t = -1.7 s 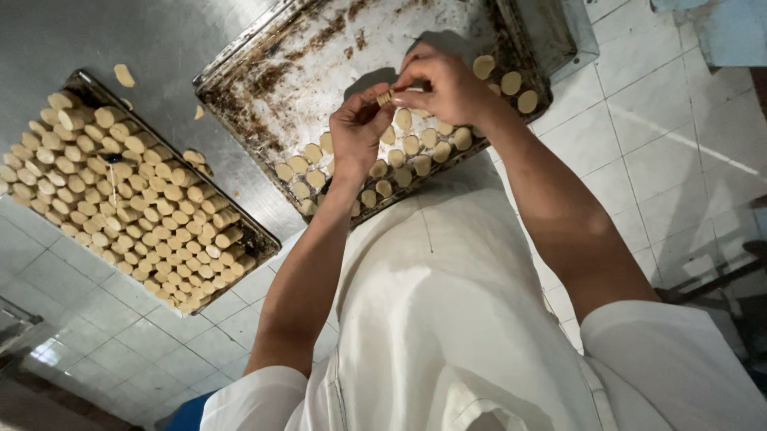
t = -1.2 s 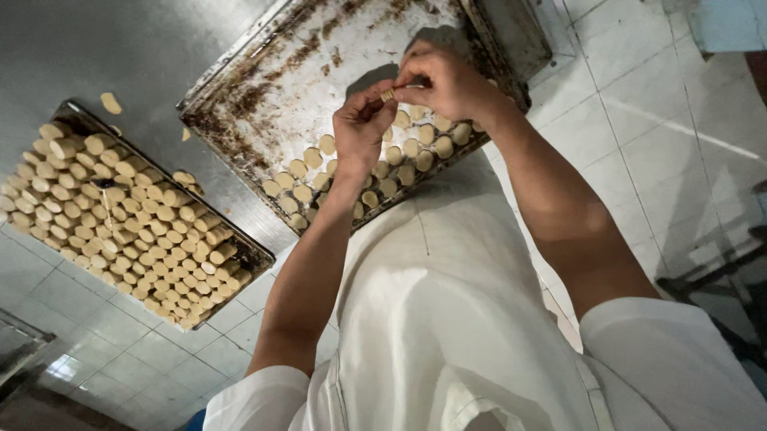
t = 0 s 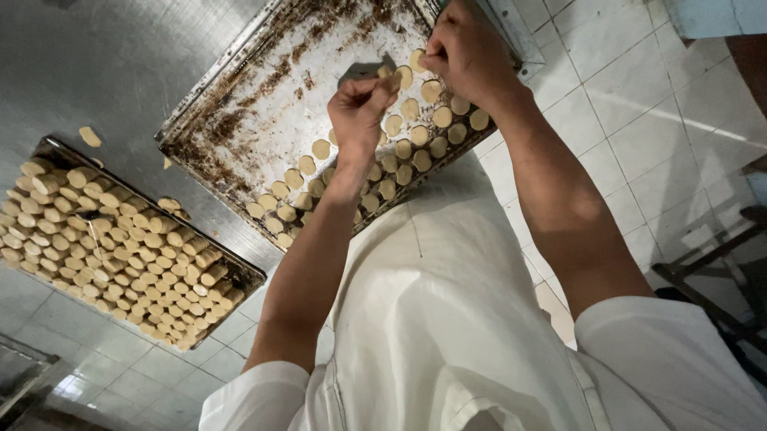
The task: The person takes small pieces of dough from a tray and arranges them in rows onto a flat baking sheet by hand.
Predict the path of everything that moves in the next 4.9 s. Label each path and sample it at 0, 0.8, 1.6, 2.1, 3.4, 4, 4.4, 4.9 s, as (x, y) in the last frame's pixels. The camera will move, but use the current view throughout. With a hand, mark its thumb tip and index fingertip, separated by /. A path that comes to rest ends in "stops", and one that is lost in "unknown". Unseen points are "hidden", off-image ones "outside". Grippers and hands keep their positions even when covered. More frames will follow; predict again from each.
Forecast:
small stack of dough slices: (386, 75) (420, 77) hidden hidden hidden hidden hidden hidden
small stack of dough slices: hidden hidden (235, 245) (270, 199) (296, 147) (304, 140) (306, 137) (312, 129)
left hand: (387, 83)/(385, 84) (417, 84)/(422, 79) (242, 253)/(245, 235) (285, 203)/(269, 193) (309, 150)/(296, 131) (315, 146)/(303, 129) (317, 142)/(306, 123) (321, 135)/(311, 118)
right hand: (420, 58)/(435, 53) (438, 82)/(450, 66) (453, 62)/(465, 59) (328, 142)/(329, 134) (314, 139)/(319, 128) (312, 135)/(318, 122) (319, 136)/(327, 126) (326, 126)/(335, 110)

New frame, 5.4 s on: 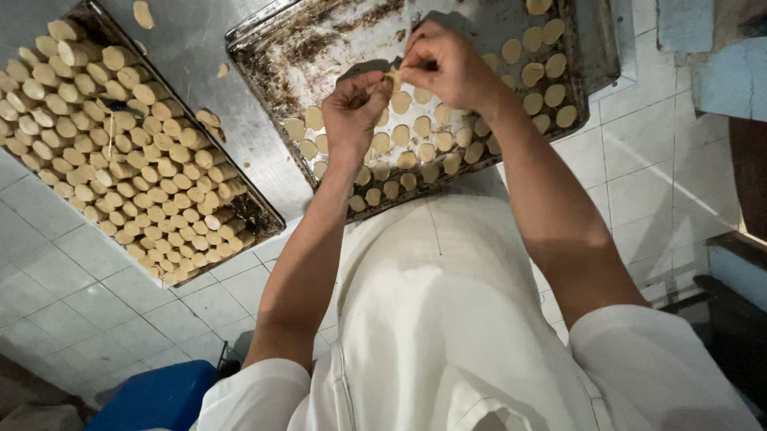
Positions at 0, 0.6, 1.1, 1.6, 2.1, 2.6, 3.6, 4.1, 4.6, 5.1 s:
small stack of dough slices: (389, 81) (399, 77) (392, 77) (399, 68) (410, 64) (403, 67) (449, 48) (456, 35) (454, 17) (448, 25)
left hand: (385, 87)/(381, 72) (390, 81)/(391, 68) (397, 83)/(396, 61) (405, 79)/(400, 54) (414, 73)/(411, 51) (408, 75)/(404, 53) (447, 63)/(437, 38) (454, 49)/(449, 51) (453, 32)/(449, 34) (446, 37)/(447, 34)
right hand: (402, 75)/(408, 71) (409, 75)/(420, 74) (413, 70)/(412, 53) (437, 61)/(453, 47) (443, 45)/(448, 38) (423, 61)/(437, 55) (460, 50)/(472, 47) (468, 32)/(478, 28) (481, 4)/outside (464, 18)/(479, 5)

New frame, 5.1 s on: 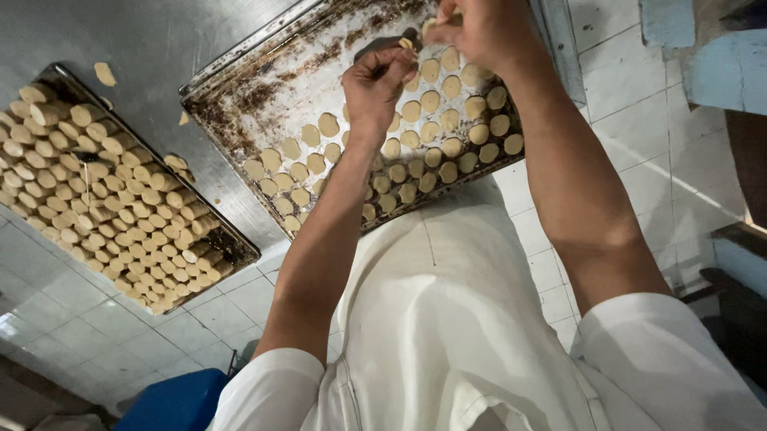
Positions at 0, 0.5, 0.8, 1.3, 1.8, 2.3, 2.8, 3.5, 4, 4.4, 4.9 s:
small stack of dough slices: hidden hidden hidden (260, 189) (284, 126) (302, 109) (310, 102) (335, 89) (334, 82) (347, 75) (358, 67)
left hand: (406, 58)/(407, 55) (382, 75)/(379, 68) (249, 176)/(240, 156) (278, 188)/(267, 172) (300, 128)/(278, 106) (311, 114)/(299, 94) (319, 106)/(311, 86) (330, 94)/(334, 88) (340, 82)/(338, 66) (364, 78)/(352, 54) (370, 75)/(361, 53)
right hand: (420, 39)/(434, 25) (469, 5)/outside (504, 35)/(513, 32) (398, 54)/(403, 47) (299, 121)/(304, 117) (318, 100)/(325, 91) (340, 78)/(351, 72) (345, 82)/(350, 80) (366, 57)/(384, 59) (361, 68)/(373, 69) (375, 65)/(386, 56)

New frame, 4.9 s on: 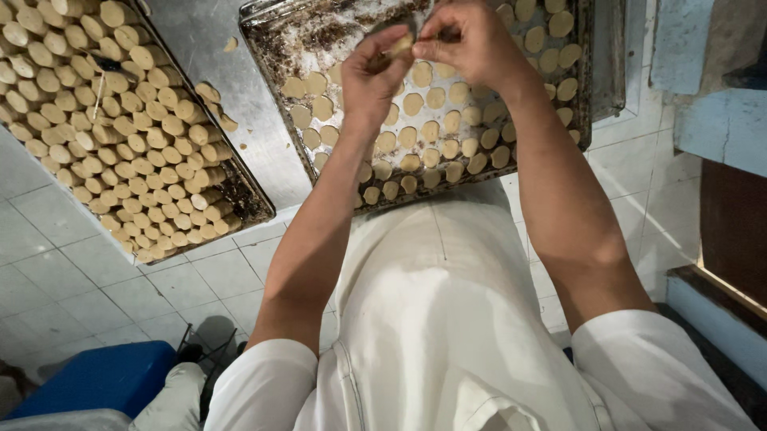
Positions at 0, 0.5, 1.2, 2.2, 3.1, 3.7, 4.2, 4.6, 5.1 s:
small stack of dough slices: (400, 47) (419, 47) (302, 53) (336, 43) (347, 38) (353, 34) (373, 27) (383, 14) hidden
round dough slice: hidden hidden (296, 46) hidden hidden hidden (267, 70) stops
left hand: (408, 58)/(404, 34) (427, 55)/(423, 32) (311, 63)/(291, 41) (344, 50)/(336, 59) (352, 48)/(345, 55) (356, 42)/(348, 48) (372, 39)/(373, 40) (380, 26)/(382, 31) (416, 19)/(411, 9)
right hand: (422, 47)/(432, 41) (444, 36)/(462, 31) (337, 26)/(347, 23) (345, 32)/(349, 18) (362, 33)/(372, 33) (375, 26)/(385, 24) (390, 26)/(398, 22) (400, 23)/(413, 21) outside

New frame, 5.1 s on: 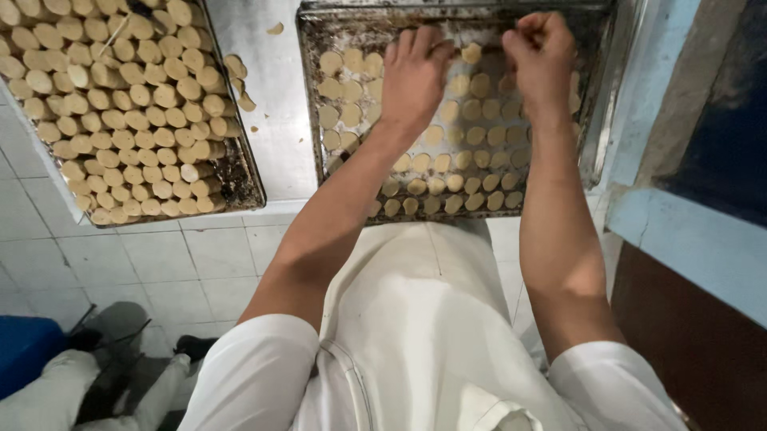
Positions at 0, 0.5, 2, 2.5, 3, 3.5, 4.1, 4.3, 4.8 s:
small stack of dough slices: hidden hidden (429, 48) (424, 58) (441, 61) (444, 56) (460, 55) (459, 51) (484, 57)
left hand: (448, 60)/(447, 51) (306, 96)/(302, 90) (432, 67)/(432, 39) (434, 71)/(431, 46) (450, 73)/(451, 50) (451, 70)/(452, 41) (460, 69)/(461, 43) (455, 67)/(455, 40) (472, 64)/(470, 53)
right hand: (509, 36)/(517, 33) (459, 51)/(462, 45) (451, 61)/(464, 59) (454, 57)/(466, 57) (452, 52)/(461, 42) (466, 57)/(472, 64) (478, 57)/(484, 61) (488, 53)/(495, 57) (524, 44)/(521, 53)

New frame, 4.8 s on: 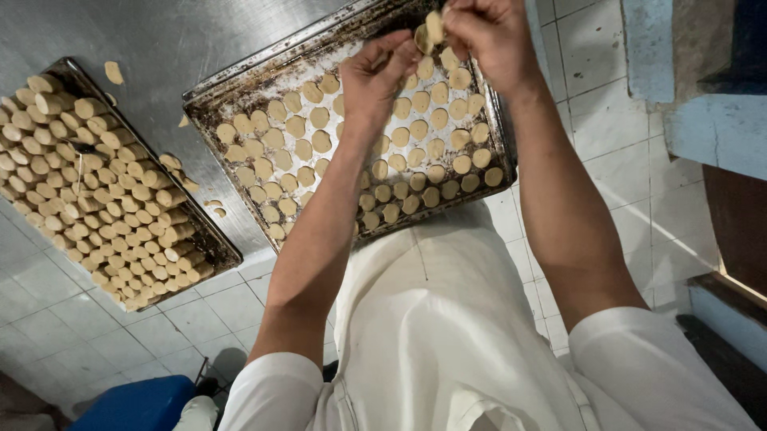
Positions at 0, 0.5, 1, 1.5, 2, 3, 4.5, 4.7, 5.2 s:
small stack of dough slices: hidden hidden hidden hidden hidden (230, 199) (283, 77) (286, 77) (289, 70)
left hand: (412, 53)/(409, 40) (407, 49)/(411, 41) (414, 58)/(408, 36) (420, 42)/(421, 41) outside (252, 210)/(246, 198) (294, 82)/(284, 60) (298, 80)/(288, 59) (302, 77)/(291, 51)
right hand: (450, 13)/(449, 25) (479, 4)/(468, 6) (437, 25)/(434, 28) (460, 11)/(470, 5) outside (352, 98)/(359, 94) (312, 49)/(328, 47) (304, 64)/(313, 60) (329, 46)/(341, 43)

